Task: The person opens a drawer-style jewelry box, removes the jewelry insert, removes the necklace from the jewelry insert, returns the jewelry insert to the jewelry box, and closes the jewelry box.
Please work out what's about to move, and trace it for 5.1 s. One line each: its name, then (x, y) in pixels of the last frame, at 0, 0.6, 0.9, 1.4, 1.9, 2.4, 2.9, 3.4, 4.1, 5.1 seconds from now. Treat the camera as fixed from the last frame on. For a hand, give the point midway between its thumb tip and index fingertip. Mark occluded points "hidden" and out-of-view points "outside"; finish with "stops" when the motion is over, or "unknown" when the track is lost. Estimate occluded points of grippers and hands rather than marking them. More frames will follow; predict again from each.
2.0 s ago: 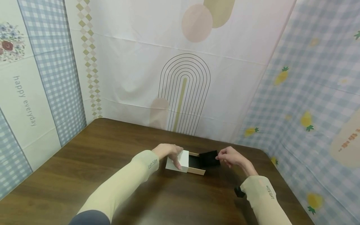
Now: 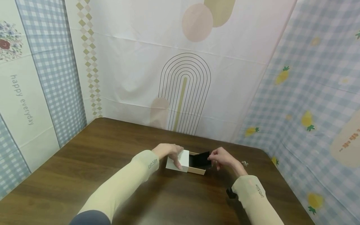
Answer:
right hand: (211, 160) (210, 160) (208, 161) (207, 161) (206, 161) (205, 161) (205, 162) (203, 162) (208, 162) (208, 165)

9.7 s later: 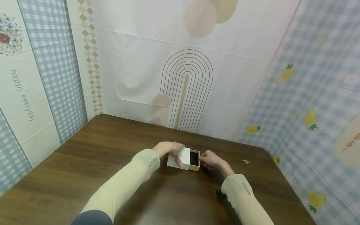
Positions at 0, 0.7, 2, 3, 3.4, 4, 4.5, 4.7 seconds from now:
right hand: (203, 162) (202, 162) (199, 162) (197, 161) (195, 161) stops

